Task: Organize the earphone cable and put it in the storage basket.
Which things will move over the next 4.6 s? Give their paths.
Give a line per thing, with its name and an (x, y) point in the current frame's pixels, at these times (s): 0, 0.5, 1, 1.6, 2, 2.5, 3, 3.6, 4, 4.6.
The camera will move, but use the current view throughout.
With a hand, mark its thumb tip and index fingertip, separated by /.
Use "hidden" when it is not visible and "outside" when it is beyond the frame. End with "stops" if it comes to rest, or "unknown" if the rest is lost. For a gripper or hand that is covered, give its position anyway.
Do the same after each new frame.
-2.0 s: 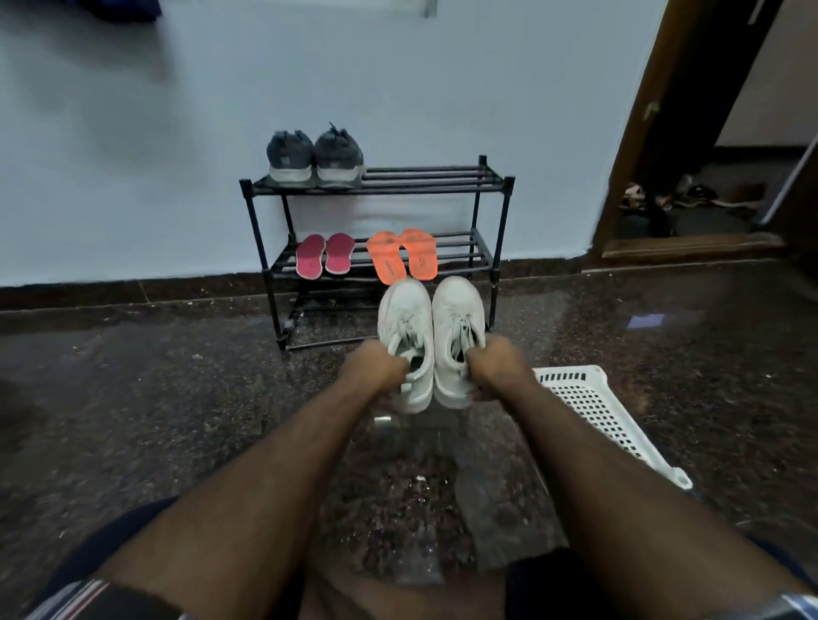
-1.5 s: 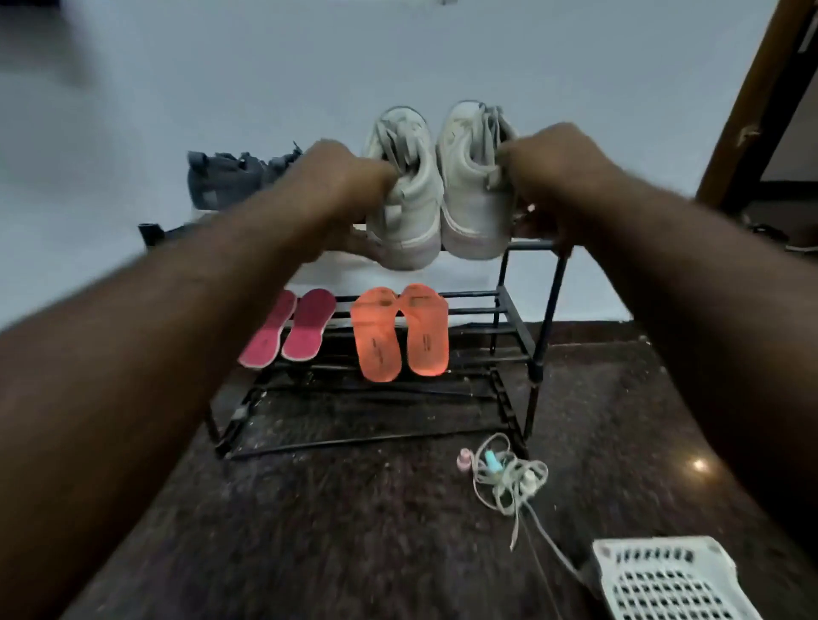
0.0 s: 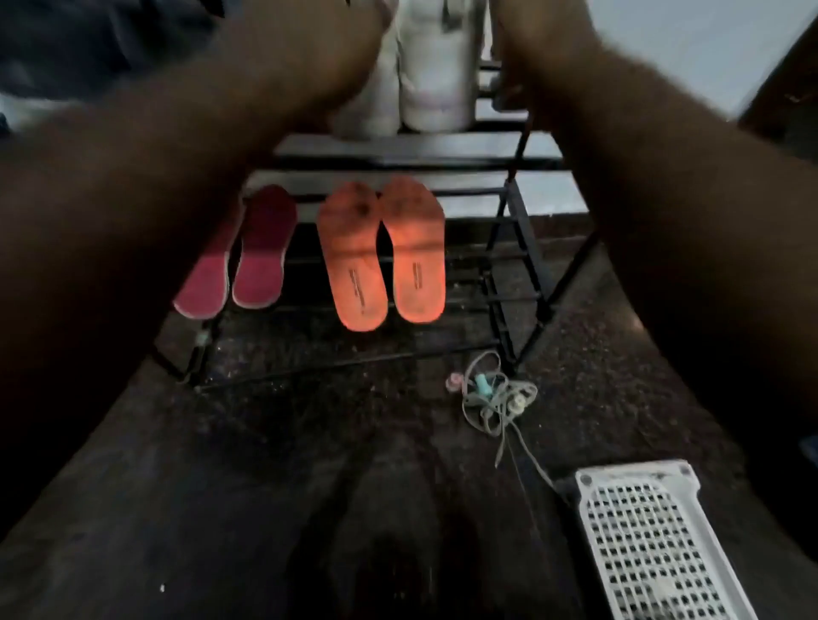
white plastic basket: (654, 547) (654, 547) (677, 560) (463, 538) (434, 555) (436, 578) (441, 586) stops
white cable: (497, 407) (497, 407) (497, 407) (497, 407) (497, 407) (497, 407) (497, 407) (461, 426) (458, 433) (447, 429)

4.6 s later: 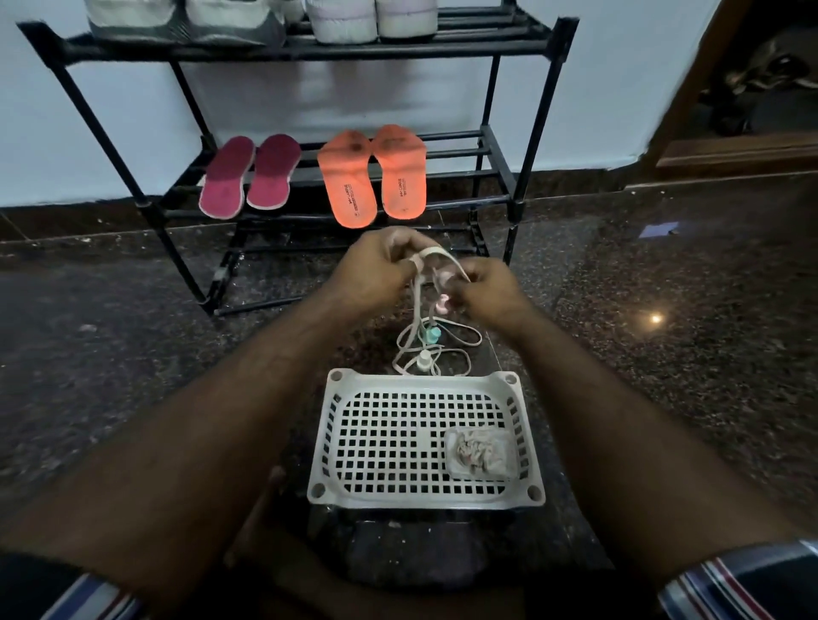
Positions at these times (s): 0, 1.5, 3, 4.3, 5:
white cable: (426, 288) (378, 302) (395, 339) (397, 321) (405, 352)
left hand: (417, 265)/(435, 257) (322, 307)/(332, 309) (397, 340)/(413, 326) (370, 318)/(381, 324) (386, 334)/(412, 328)
right hand: (441, 285)/(437, 284) (447, 308)/(448, 311) (397, 340)/(402, 330) (419, 329)/(414, 323) (390, 349)/(368, 349)

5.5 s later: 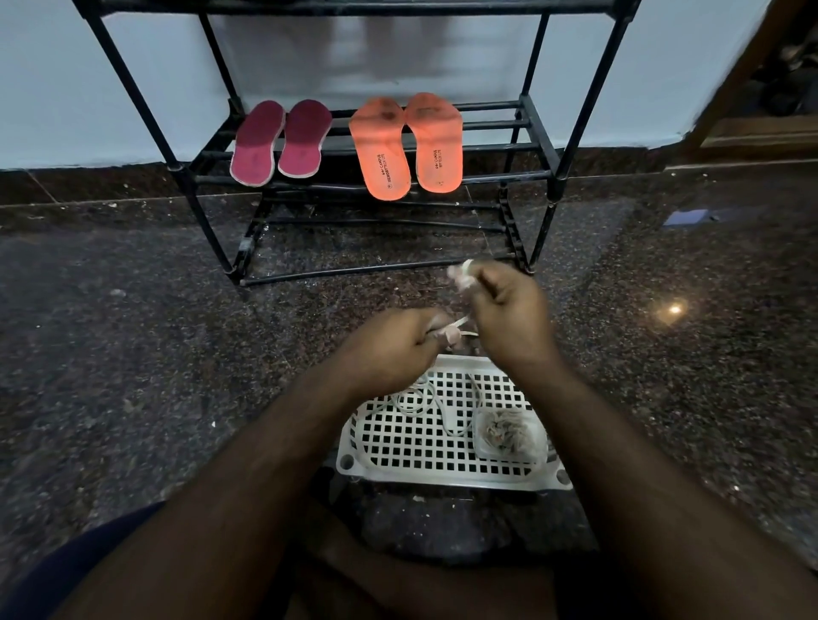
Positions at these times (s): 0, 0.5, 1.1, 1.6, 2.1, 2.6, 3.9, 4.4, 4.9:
white cable: (458, 313) (436, 310) (446, 328) (463, 288) (435, 332) (461, 282) (443, 309) (455, 290) (444, 319)
left hand: (456, 329)/(457, 347) (416, 288)/(429, 292) (426, 305)/(434, 308) (452, 325)/(453, 338) (414, 293)/(422, 296) (454, 330)/(451, 346) (419, 304)/(435, 308) (451, 332)/(447, 350) (413, 289)/(425, 295)
right hand: (462, 279)/(450, 279) (435, 300)/(407, 297) (447, 317)/(426, 330) (467, 262)/(449, 257) (435, 321)/(411, 336) (456, 284)/(444, 290) (442, 287)/(419, 286) (451, 293)/(447, 306) (435, 294)/(417, 306)

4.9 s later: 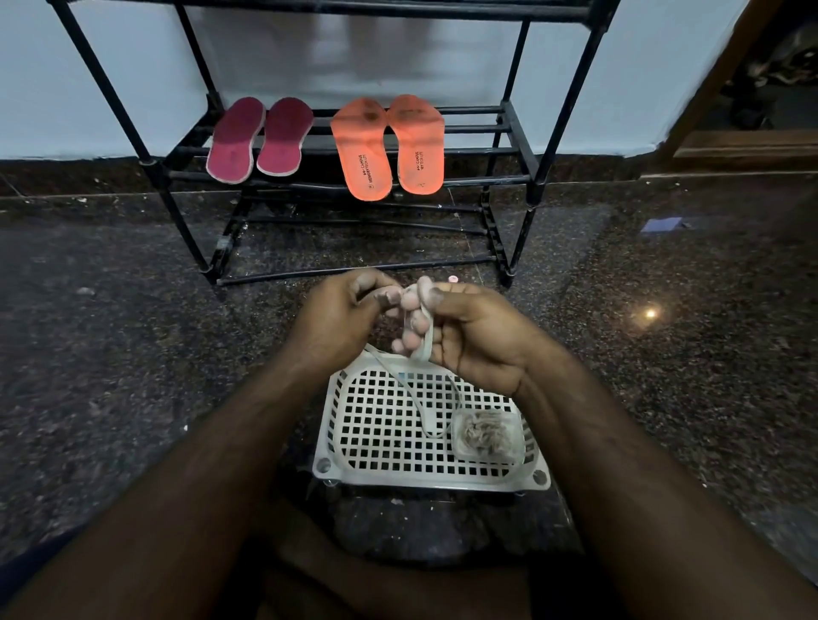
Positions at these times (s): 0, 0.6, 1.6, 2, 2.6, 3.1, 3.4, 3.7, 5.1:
white cable: (423, 320) (431, 304) (441, 365) (442, 364) (447, 310) (430, 311) (432, 342) (435, 352) (381, 365)
left hand: (392, 290)/(404, 296) (427, 330)/(434, 333) (423, 347)/(448, 335) (420, 338)/(435, 335) (418, 332)/(433, 335) (432, 333)/(430, 342) (428, 338)/(435, 293) (424, 339)/(441, 312) (372, 344)/(375, 348)
right hand: (414, 295)/(395, 306) (426, 309)/(421, 328) (440, 285)/(406, 339) (432, 304)/(412, 340) (445, 292)/(426, 284) (430, 318)/(426, 334) (426, 334)/(411, 340) (430, 338)/(415, 345) (433, 365)/(438, 364)

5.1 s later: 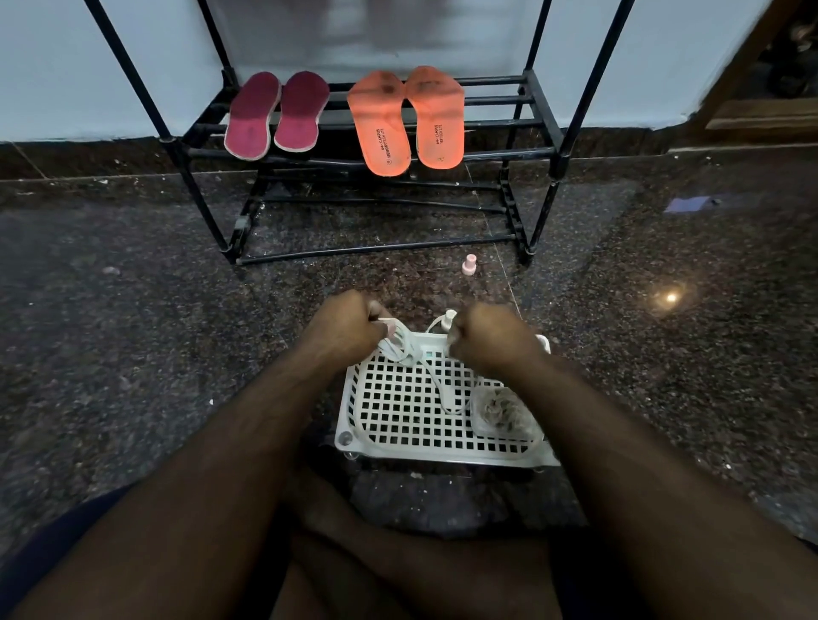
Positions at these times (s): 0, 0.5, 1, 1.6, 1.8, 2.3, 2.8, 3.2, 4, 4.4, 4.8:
white cable: (400, 343) (400, 358) (409, 369) (401, 369) (405, 367) (400, 370) (397, 372) (395, 373) (397, 366) stops
white cable: (436, 323) (422, 316) (437, 319) (437, 319) (437, 319) (437, 319) (437, 319) (437, 319) (413, 324) (418, 320) (381, 260)
left hand: (391, 322)/(395, 326) (391, 340)/(388, 340) (401, 350)/(382, 346) (388, 356)/(380, 346) (383, 356)/(378, 347) (382, 353)/(378, 345) (384, 354)/(388, 353) (380, 354)/(381, 345) (353, 331)/(368, 333) (359, 327)/(371, 331) (414, 287)/(411, 232)
right hand: (452, 343)/(458, 342) (453, 320)/(462, 324) (433, 311)/(428, 312) (418, 351)/(418, 351) (432, 352)/(429, 341) (415, 363)/(414, 361) (417, 360)/(408, 360) (413, 362)/(405, 365) (444, 331)/(462, 336) (450, 332)/(459, 331) (424, 268)/(425, 265)

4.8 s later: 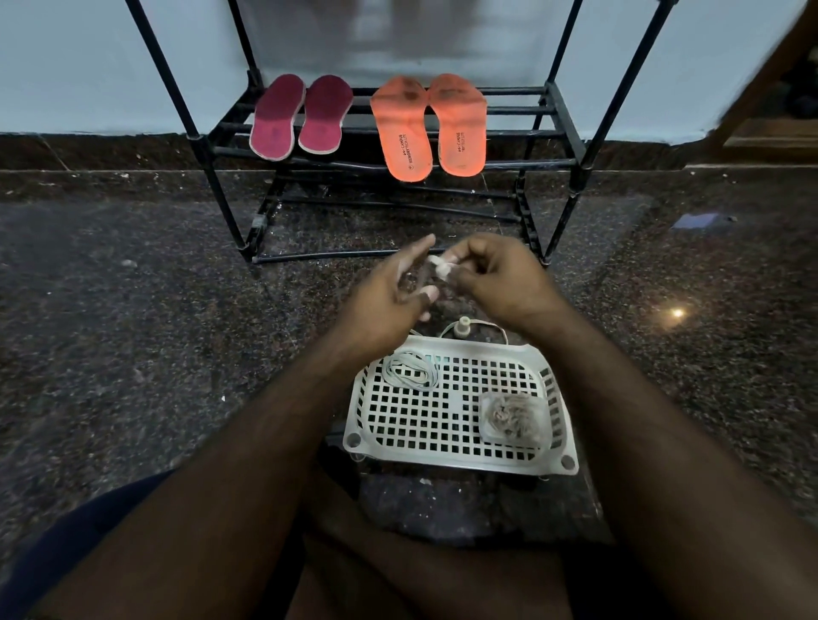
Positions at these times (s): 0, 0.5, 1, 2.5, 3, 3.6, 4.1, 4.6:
white cable: (440, 267) (450, 287) (489, 305) (509, 294) (520, 238) (518, 227) (502, 297) (520, 263)
left hand: (433, 292)/(433, 238) (423, 291)/(438, 269) (426, 295)/(447, 297) (421, 266)/(435, 267) (452, 289)/(459, 288) (447, 296)/(455, 303) (434, 274)/(441, 280) (442, 291)/(467, 284)
right hand: (445, 274)/(446, 272) (474, 295)/(467, 297) (449, 299)/(421, 298) (449, 290)/(420, 296) (474, 259)/(461, 267) (486, 236)/(472, 225) (456, 294)/(434, 317) (462, 264)/(448, 280)

